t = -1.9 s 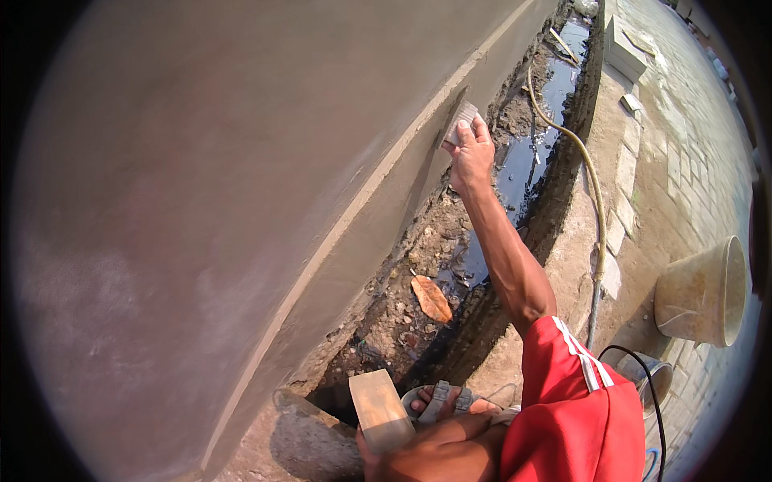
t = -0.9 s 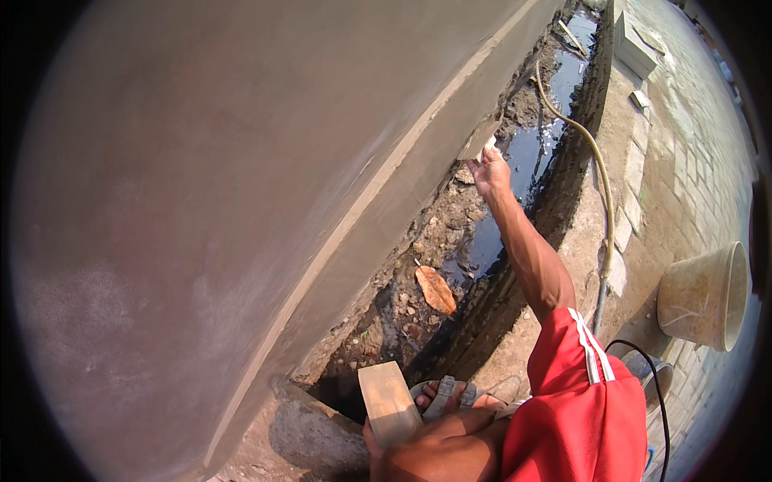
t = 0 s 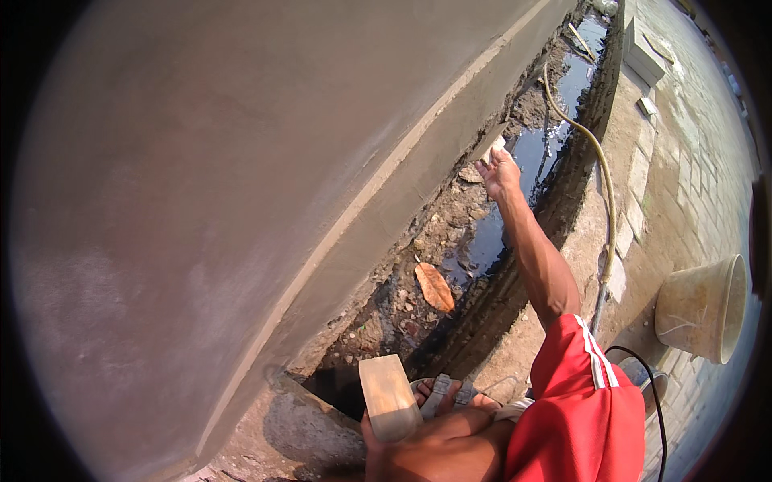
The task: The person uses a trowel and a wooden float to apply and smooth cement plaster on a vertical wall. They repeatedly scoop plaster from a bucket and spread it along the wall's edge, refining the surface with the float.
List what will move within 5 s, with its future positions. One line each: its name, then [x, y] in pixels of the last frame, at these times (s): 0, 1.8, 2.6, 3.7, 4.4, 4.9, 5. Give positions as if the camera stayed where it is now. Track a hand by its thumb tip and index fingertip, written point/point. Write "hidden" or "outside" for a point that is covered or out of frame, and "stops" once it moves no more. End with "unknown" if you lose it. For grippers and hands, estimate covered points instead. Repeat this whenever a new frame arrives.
small plastering trowel: [490, 145] [468, 178] [451, 177] [470, 113] [503, 105] [453, 120] [423, 161]
right hand: [495, 147]/[494, 140] [479, 181]/[474, 161] [466, 180]/[459, 157] [492, 121]/[481, 114] [519, 120]/[519, 95] [474, 123]/[467, 101] [452, 165]/[440, 139]

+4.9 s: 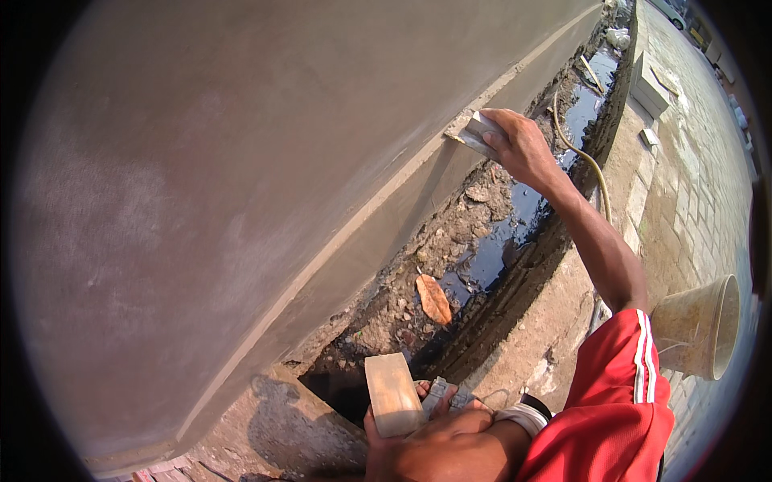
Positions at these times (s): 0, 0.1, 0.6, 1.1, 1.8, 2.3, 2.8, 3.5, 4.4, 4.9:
small plastering trowel: [472, 133] [443, 165] [501, 113] [500, 169] [442, 160] [499, 115] [416, 195] [495, 108] [484, 184] [487, 111]
right hand: [490, 136]/[484, 116] [468, 170]/[460, 147] [504, 115]/[507, 110] [504, 170]/[505, 158] [463, 166]/[457, 145] [518, 117]/[515, 98] [447, 187]/[434, 163] [500, 116]/[506, 104] [491, 184]/[494, 169] [505, 109]/[503, 94]

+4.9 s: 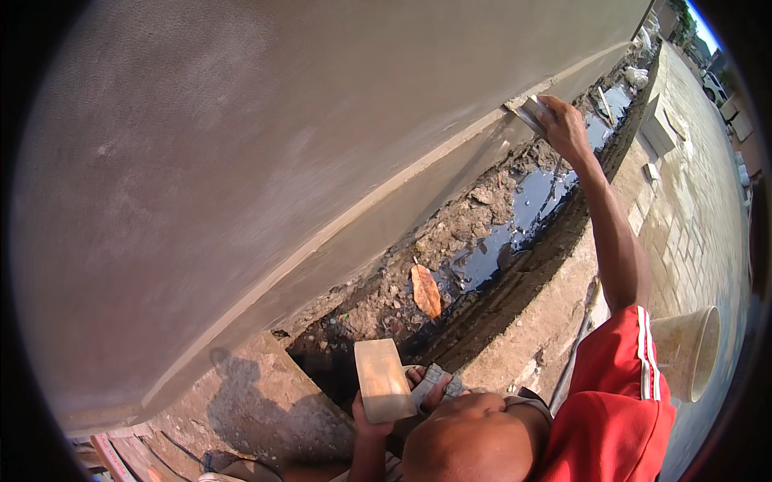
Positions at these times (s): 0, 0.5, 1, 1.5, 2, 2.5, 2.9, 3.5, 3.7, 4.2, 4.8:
small plastering trowel: [527, 112] [436, 191] [497, 141] [466, 162] [433, 185] [399, 218] [386, 219] [350, 286] [336, 255] [398, 287] [402, 319]
rectangular wooden float: [384, 381] [386, 378] [384, 377] [385, 382] [387, 382] [388, 385] [382, 389] [364, 396] [346, 413] [351, 414] [356, 402]
left hand: [360, 388]/[391, 377] [367, 383]/[401, 375] [365, 385]/[396, 376] [368, 389]/[395, 376] [368, 386]/[399, 375] [372, 388]/[399, 376] [359, 393]/[387, 376] [350, 409]/[363, 392] [328, 427]/[342, 409] [333, 428]/[345, 413] [337, 416]/[349, 398]
right hand: [544, 113]/[543, 100] [471, 194]/[471, 175] [500, 150]/[508, 139] [469, 173]/[479, 163] [436, 197]/[450, 185] [404, 231]/[419, 218] [386, 239]/[403, 224] [358, 295]/[370, 278] [337, 277]/[352, 258] [414, 288]/[401, 279] [416, 317]/[399, 319]

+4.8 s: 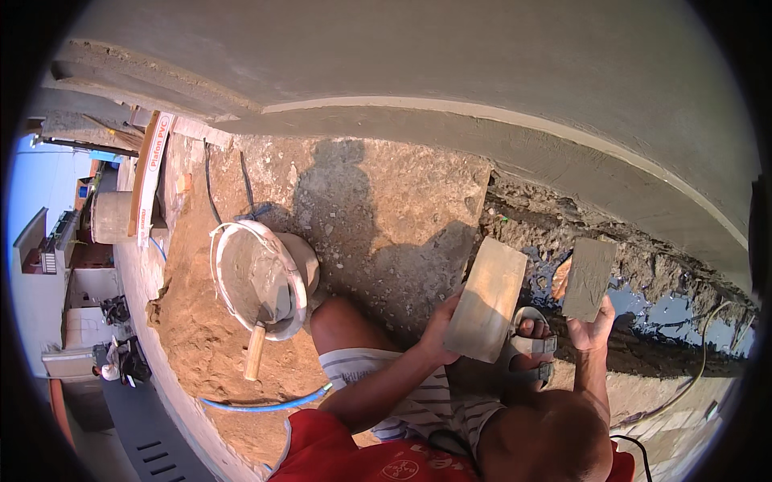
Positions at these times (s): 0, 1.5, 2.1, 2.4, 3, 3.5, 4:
small plastering trowel: [589, 280] [544, 268] [535, 263] [503, 297] [509, 274] [511, 315] [574, 286]
rectangular wooden float: [486, 300] [434, 281] [460, 288] [449, 290] [446, 290] [450, 277] [450, 278]
left hand: [459, 294]/[483, 290] [403, 289]/[434, 269] [438, 296]/[464, 277] [421, 304]/[444, 279] [429, 290]/[443, 271] [435, 274]/[449, 264] [438, 284]/[450, 261]
right hand: [599, 291]/[586, 276] [554, 282]/[552, 251] [543, 294]/[555, 252] [518, 305]/[521, 280] [523, 267]/[511, 248] [527, 306]/[512, 289] [582, 299]/[559, 278]

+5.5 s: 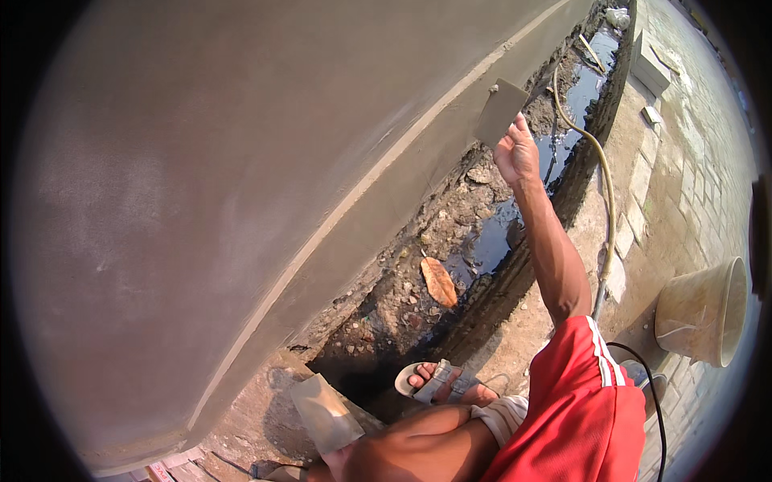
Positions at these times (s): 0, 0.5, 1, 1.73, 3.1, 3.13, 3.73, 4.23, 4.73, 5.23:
small plastering trowel: [501, 114] [466, 111] [494, 91] [450, 130] [522, 68] [519, 69] [382, 205] [461, 127] [410, 224] [430, 157]
rectangular wooden float: [326, 413] [337, 395] [350, 382] [363, 370] [374, 369] [373, 370] [370, 374] hidden hidden hidden
left hand: [316, 420]/[323, 404] [321, 407]/[331, 392] [330, 393]/[342, 379] [342, 383]/[356, 370] [357, 387]/[368, 376] [358, 387]/[369, 376] [363, 391]/[369, 380] unknown
right hand: [506, 122]/[506, 104] [471, 125]/[479, 107] [497, 99]/[502, 82] [462, 143]/[464, 125] [526, 73]/[529, 60] [525, 73]/[528, 59] [397, 223]/[399, 197] [465, 141]/[469, 119] [424, 231]/[419, 207] [432, 171]/[440, 155]

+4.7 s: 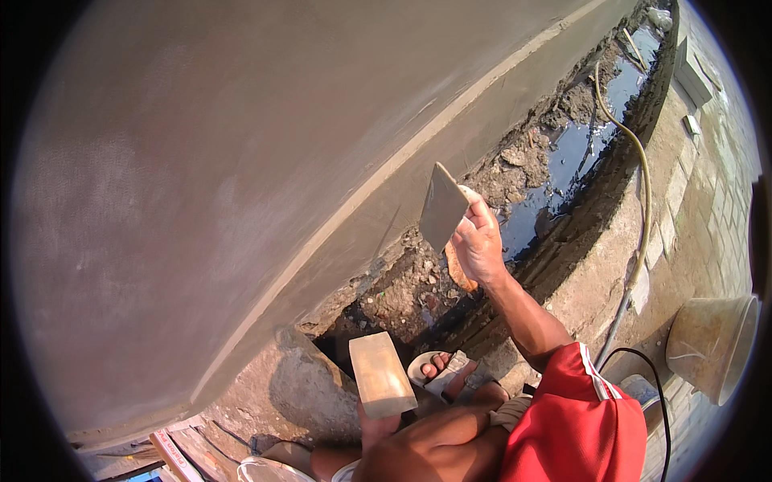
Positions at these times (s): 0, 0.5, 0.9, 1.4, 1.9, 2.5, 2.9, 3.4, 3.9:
small plastering trowel: [443, 207] [470, 134] [514, 127] [389, 219] [484, 116] [493, 172] [524, 111] [373, 256] [490, 172]
right hand: [458, 218]/[454, 189] [472, 150]/[481, 133] [517, 142]/[522, 120] [407, 234]/[404, 210] [489, 130]/[496, 104] [503, 182]/[498, 157] [525, 121]/[528, 106] [391, 263]/[387, 243] [495, 178]/[493, 167]

